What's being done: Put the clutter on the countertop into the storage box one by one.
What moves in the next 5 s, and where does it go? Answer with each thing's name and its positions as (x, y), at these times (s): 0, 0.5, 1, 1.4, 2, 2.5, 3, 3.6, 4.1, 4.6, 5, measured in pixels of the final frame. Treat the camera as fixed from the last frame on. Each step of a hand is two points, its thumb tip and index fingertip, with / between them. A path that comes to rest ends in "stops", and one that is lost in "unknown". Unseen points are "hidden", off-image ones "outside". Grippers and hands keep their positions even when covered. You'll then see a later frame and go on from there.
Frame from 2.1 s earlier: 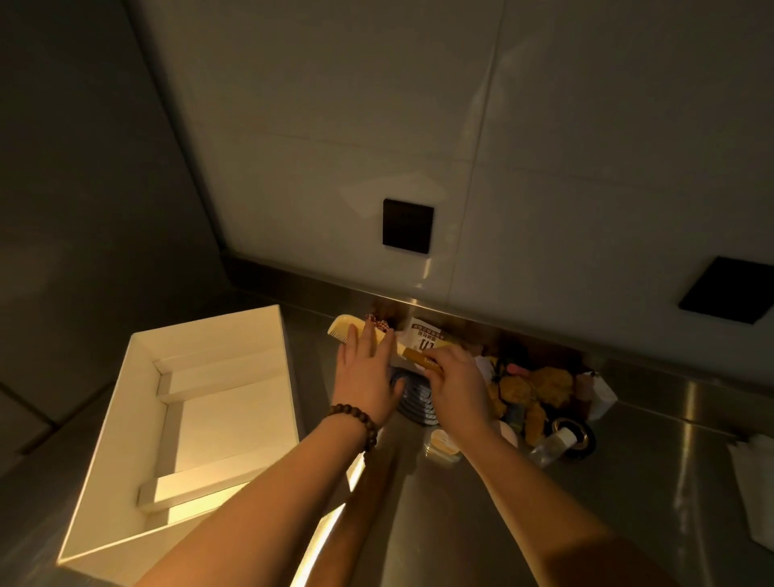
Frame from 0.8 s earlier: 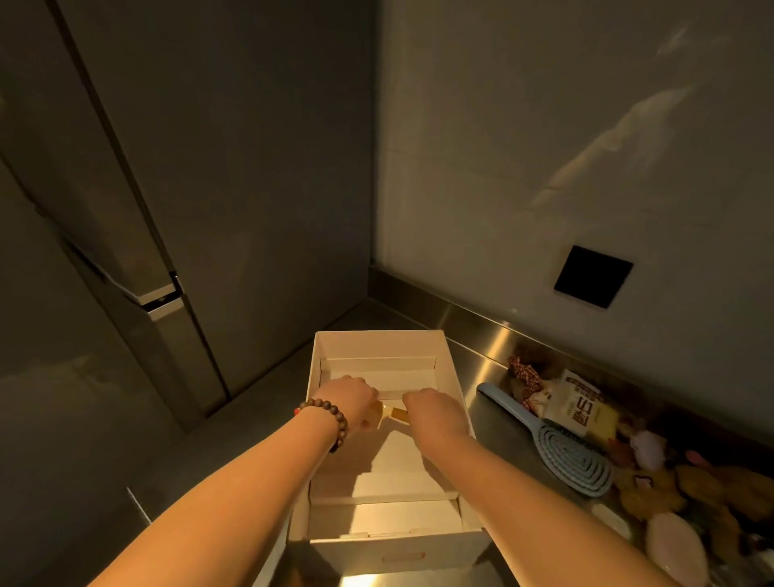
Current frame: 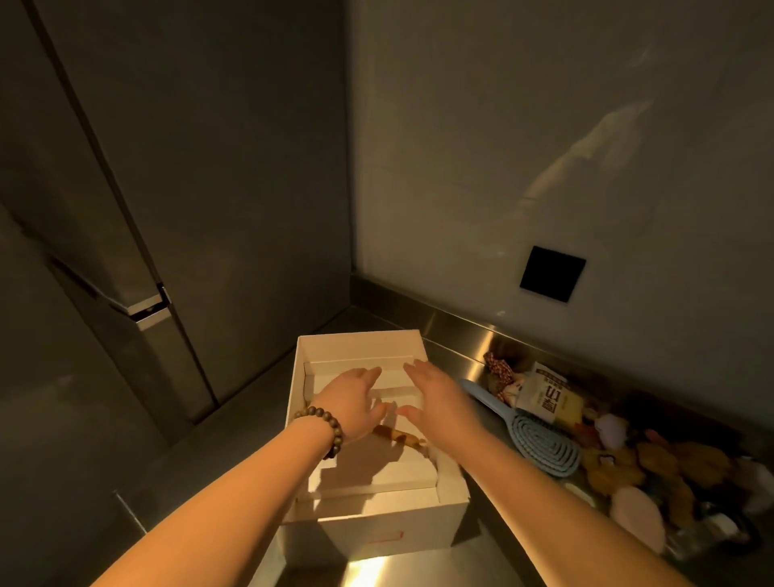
pink oval mouse: (637, 517) (629, 516) (621, 516) (614, 522) (551, 418) (373, 414) (326, 450) (324, 451) (334, 449) stops
small clear green-and-yellow case: (579, 495) (579, 495) (557, 467) (537, 443) (507, 404) (315, 394) (291, 376) (290, 383) (311, 378) (342, 373) (327, 381)
left hand: (390, 396)/(382, 360) (573, 450)/(548, 399) (592, 529)/(593, 466) (587, 522)/(582, 488) (521, 422)/(511, 383) (329, 403)/(318, 375) (301, 381)/(291, 357) (300, 386)/(288, 361) (319, 385)/(308, 357) (335, 418)/(299, 356) (334, 414)/(299, 357)
right hand: (401, 401)/(404, 357) (586, 480)/(586, 432) (616, 539)/(634, 473) (610, 552)/(625, 479) (533, 450)/(556, 382) (362, 449)/(359, 381) (316, 480)/(311, 433) (326, 455)/(318, 439) (319, 364)/(313, 365) (346, 367)/(351, 355) (324, 378)/(329, 367)

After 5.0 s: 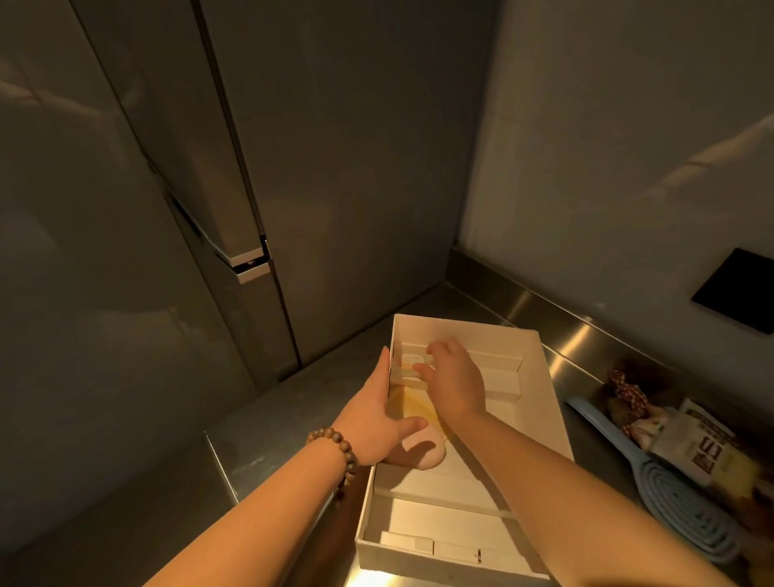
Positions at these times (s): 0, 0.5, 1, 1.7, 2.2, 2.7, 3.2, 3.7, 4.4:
round lilac case: outside outside outside outside outside outside outside outside (606, 434)
lip balm with pink cap: outside outside outside outside outside outside outside outside (757, 493)
left hand: (428, 416)/(395, 340) (432, 411)/(392, 341) (506, 413)/(476, 343) outside/(768, 507) outside outside outside/(750, 556) outside/(744, 549) (641, 478)/(608, 395)
right hand: (414, 364)/(421, 353) (411, 404)/(404, 349) (586, 414)/(591, 362) outside outside outside outside outside outside

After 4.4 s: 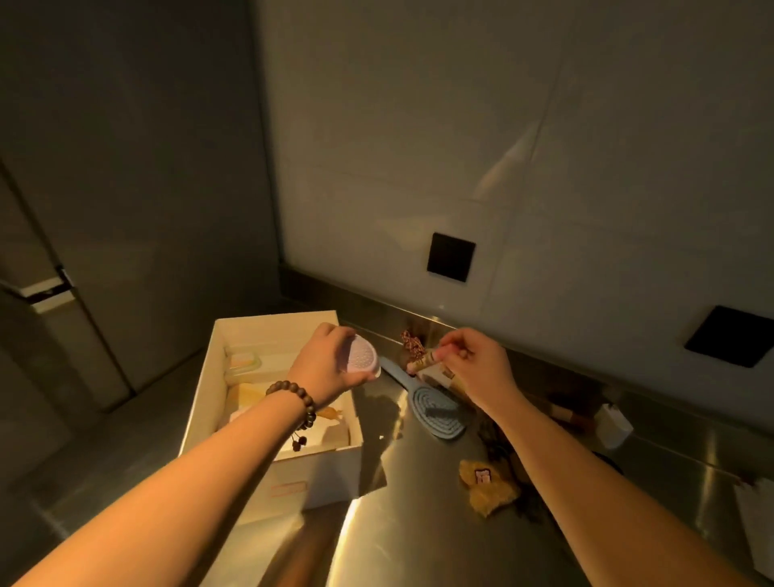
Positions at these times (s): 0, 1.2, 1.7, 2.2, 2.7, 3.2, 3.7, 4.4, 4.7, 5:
round lilac case: (360, 356) (321, 387) (314, 390) stops
lip balm with pink cap: (429, 359) (329, 328) (286, 360) (266, 343) stops
brown teddy bear keychain: (496, 481) (496, 481) (496, 481) (496, 481) (496, 481) (496, 481) (496, 481) (533, 494) stops
clear bottle with white cap: (550, 480) (550, 480) (550, 480) (550, 480) (550, 480) (550, 480) (550, 480) (586, 516) (602, 533) (599, 532)
left hand: (375, 373)/(356, 330) (313, 372)/(312, 341) (236, 382)/(217, 335) (242, 377)/(216, 329) (242, 377)/(214, 331) (270, 357)/(249, 315) (483, 460)/(475, 406) (544, 523)/(516, 510) (576, 530)/(528, 465) (548, 510)/(527, 473)
right hand: (439, 351)/(437, 346) (332, 318)/(327, 311) (280, 352)/(275, 345) (259, 333)/(258, 320) (257, 342)/(256, 321) (380, 348)/(382, 328) (535, 487)/(538, 452) (563, 542)/(574, 496) (584, 544)/(607, 515) (601, 537)/(605, 538)

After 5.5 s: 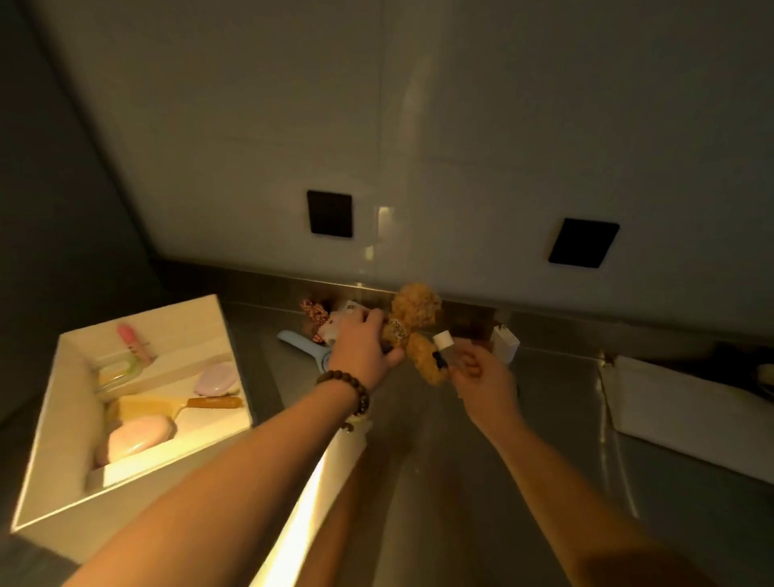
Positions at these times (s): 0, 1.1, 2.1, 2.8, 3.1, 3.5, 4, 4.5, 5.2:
brown teddy bear keychain: (402, 332) (201, 441) (173, 450) stops
clear bottle with white cap: (451, 351) (226, 319) (155, 352) (155, 389) (155, 387) (166, 384) stops
white charger plug: (504, 344) (504, 344) (504, 344) (504, 344) (504, 344) (504, 344) (504, 344) (504, 340) (446, 308)
brownish-pink lipstick tube: (469, 344) (469, 344) (469, 344) (469, 344) (469, 344) (469, 344) (469, 344) (474, 344) (412, 304)
left hand: (403, 346)/(389, 317) (175, 459)/(191, 425) (114, 413)/(73, 358) (109, 411)/(38, 358) (110, 411)/(49, 353) (119, 402)/(86, 352) (366, 354)/(352, 312) (468, 355)/(467, 331) (411, 300)/(410, 292)
right hand: (450, 359)/(451, 349) (228, 331)/(226, 310) (159, 360)/(150, 341) (170, 388)/(152, 374) (165, 376)/(153, 374) (213, 366)/(204, 333) (407, 379)/(405, 346) (499, 348)/(520, 326) (446, 314)/(447, 300)

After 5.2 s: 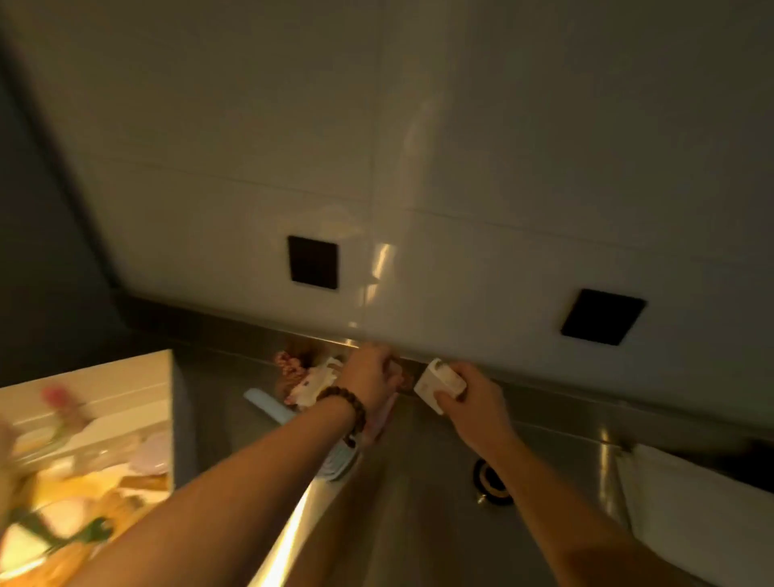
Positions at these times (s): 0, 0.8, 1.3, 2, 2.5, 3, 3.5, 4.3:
white charger plug: (439, 385) (106, 406) (97, 406) stops
brownish-pink lipstick tube: (399, 375) outside outside (80, 391) (132, 392) stops
left hand: (398, 372)/(398, 362) outside outside (8, 418)/(2, 375) (31, 453)/outside (34, 454)/outside (21, 447)/outside (360, 467)/(347, 406)
right hand: (438, 394)/(440, 376) (103, 408)/(90, 388) (103, 408)/(104, 381) (74, 378)/(77, 375) (125, 385)/(137, 380) (127, 383)/(129, 386) (115, 397)/(127, 375) (451, 494)/(459, 475)

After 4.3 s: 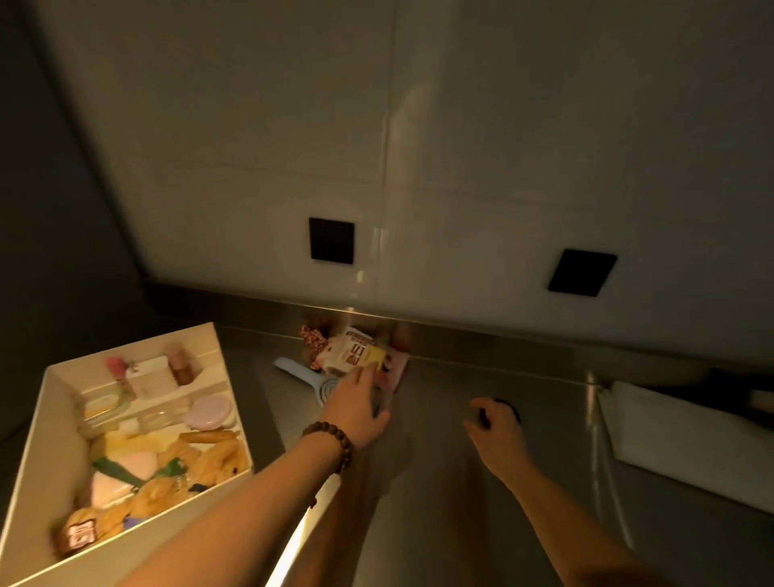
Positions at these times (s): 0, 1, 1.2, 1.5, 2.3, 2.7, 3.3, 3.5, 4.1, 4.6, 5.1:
round black compact with gold ring: (498, 413) (428, 375) (423, 373) (418, 367) (159, 392) (185, 430) (215, 431) stops
white and yellow snack packet: (363, 356) (372, 356) (365, 350) (362, 350) (9, 399) outside (74, 389) (104, 392) (134, 435) (141, 433) (136, 444)
left hand: (391, 404)/(374, 358) (391, 379)/(358, 333) (376, 369)/(357, 330) (349, 346)/(354, 326) outside outside (17, 395)/(8, 367) (54, 406)/(40, 372) (94, 453)/(39, 391) (97, 456)/(43, 395) (254, 391)/(228, 342)
right hand: (465, 423)/(470, 410) (414, 383)/(419, 357) (409, 381)/(414, 354) (402, 377)/(409, 348) (140, 417)/(139, 362) (182, 454)/(178, 417) (122, 369)/(135, 368) (119, 389)/(135, 366) (114, 477)/(88, 440) (114, 469)/(92, 427) (292, 394)/(297, 361)

